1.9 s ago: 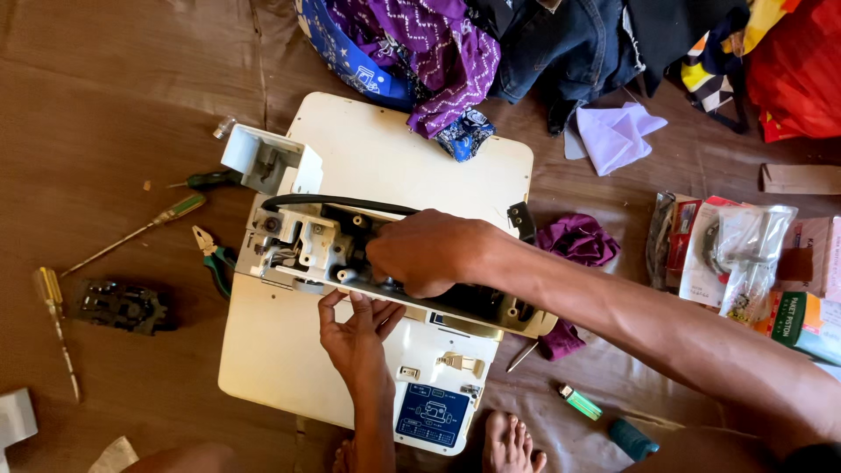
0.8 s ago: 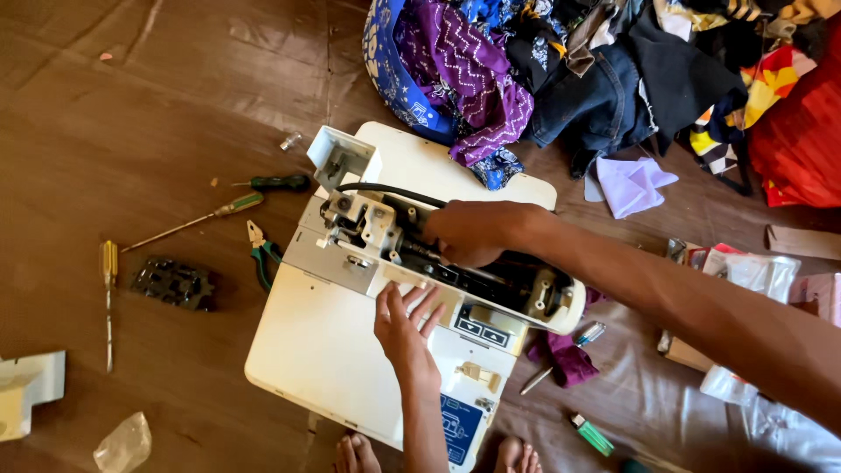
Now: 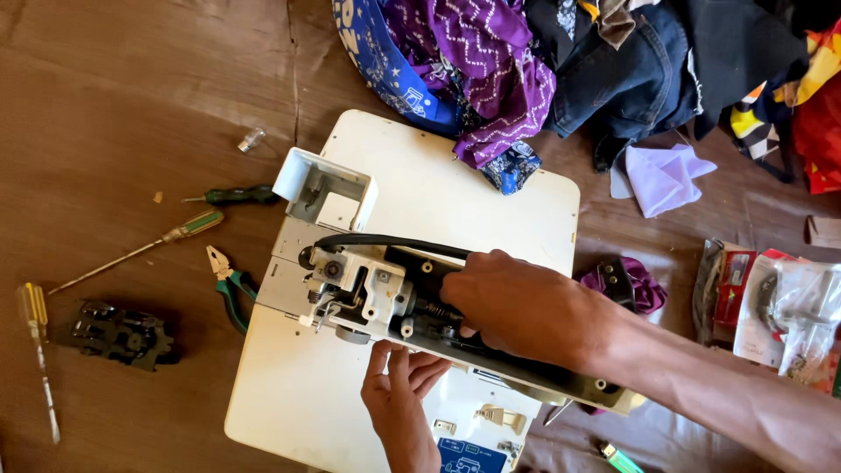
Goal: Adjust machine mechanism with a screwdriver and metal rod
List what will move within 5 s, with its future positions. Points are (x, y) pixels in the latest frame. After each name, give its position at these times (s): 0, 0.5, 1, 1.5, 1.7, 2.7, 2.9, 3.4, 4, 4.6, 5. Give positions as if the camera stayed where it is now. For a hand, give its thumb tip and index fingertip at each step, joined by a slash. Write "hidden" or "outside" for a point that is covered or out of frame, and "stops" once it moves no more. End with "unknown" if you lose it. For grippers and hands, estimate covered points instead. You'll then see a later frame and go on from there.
left hand: (403, 346)/(412, 353) (399, 352)/(403, 348) (397, 354)/(401, 338) (399, 353)/(400, 334) (400, 352)/(408, 343) (401, 352)/(403, 355) (406, 355)/(412, 364) (401, 355)/(404, 360) (401, 352)/(404, 354) (397, 349)/(400, 351) (399, 345)/(403, 337)

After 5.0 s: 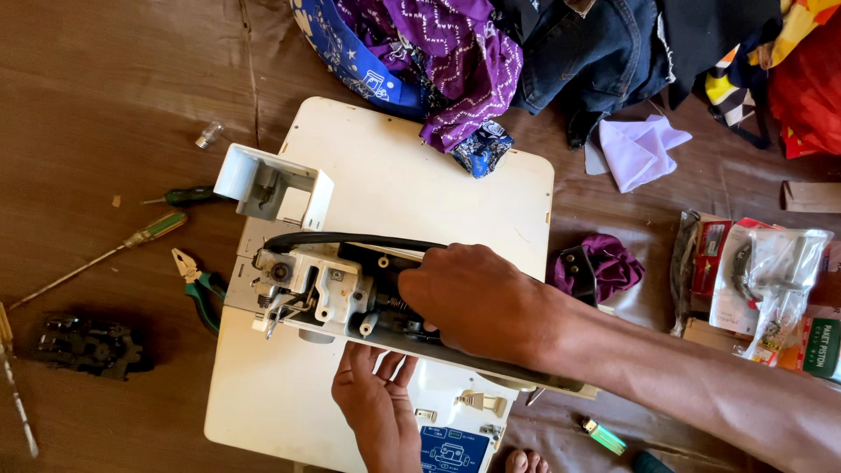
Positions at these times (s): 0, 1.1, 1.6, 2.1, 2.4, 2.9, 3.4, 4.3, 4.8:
left hand: (366, 337)/(372, 329) (360, 342)/(363, 338) (370, 338)/(375, 334) (370, 340)/(374, 333) (371, 343)/(363, 345) stops

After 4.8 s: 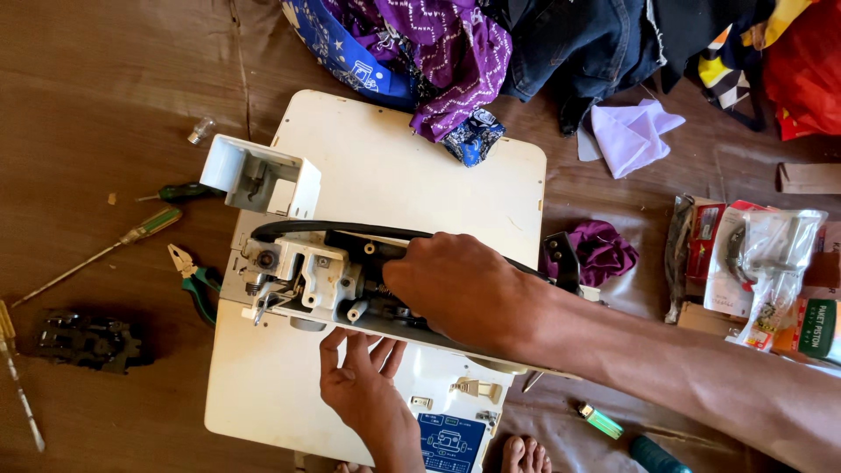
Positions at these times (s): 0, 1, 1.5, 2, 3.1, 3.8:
left hand: (358, 335)/(358, 332) (356, 328)/(343, 316) (358, 329)/(338, 317) (356, 330)/(340, 318) (357, 329)/(356, 314) (354, 329)/(350, 318)

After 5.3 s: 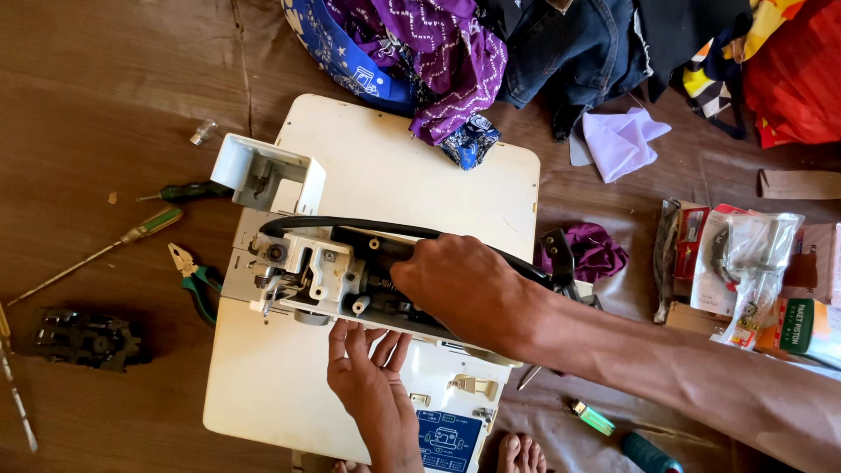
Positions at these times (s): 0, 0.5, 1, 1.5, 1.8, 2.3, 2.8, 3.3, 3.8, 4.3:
right hand: (449, 277)/(432, 290) (451, 292)/(428, 302) (451, 285)/(428, 297) (449, 281)/(429, 291) (449, 276)/(434, 294) (431, 289)/(433, 292) (426, 292)/(432, 293) (429, 294)/(432, 291) (430, 291)/(432, 291) (426, 297)/(438, 295)

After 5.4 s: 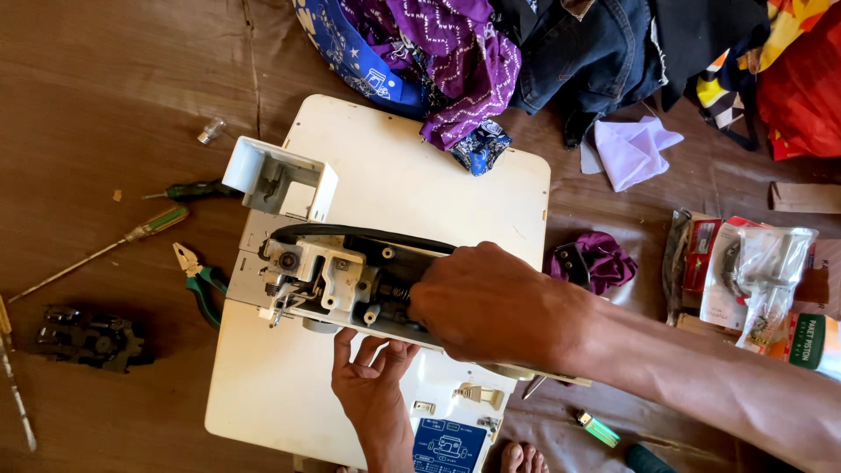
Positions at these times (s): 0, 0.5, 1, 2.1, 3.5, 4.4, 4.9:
left hand: (403, 337)/(365, 327) (403, 335)/(365, 325) (387, 331)/(368, 327) (369, 330)/(366, 322) stops
right hand: (458, 316)/(462, 328) (422, 321)/(459, 327) (457, 287)/(441, 299) (430, 312)/(433, 299) (427, 316)/(436, 304) stops

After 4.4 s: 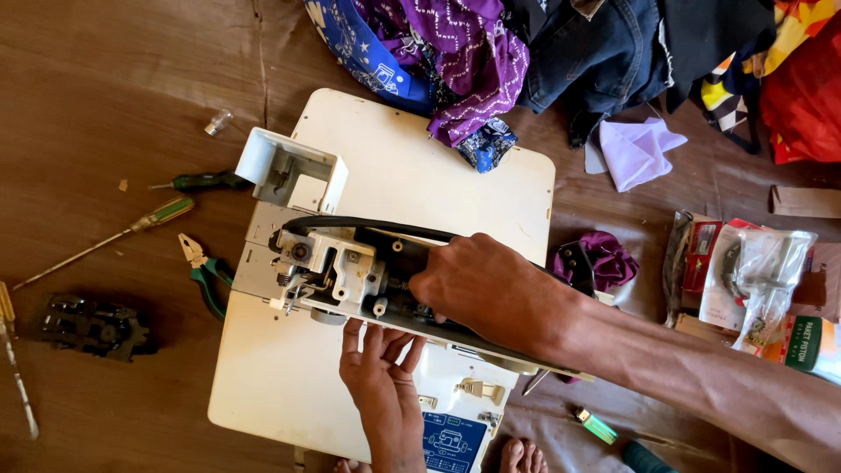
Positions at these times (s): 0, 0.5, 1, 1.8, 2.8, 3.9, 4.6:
left hand: (374, 323)/(363, 314) (372, 325)/(377, 316) (377, 321)/(358, 315) (376, 328)/(373, 328) (374, 326)/(364, 320) (368, 327)/(367, 326) (376, 322)/(371, 317)

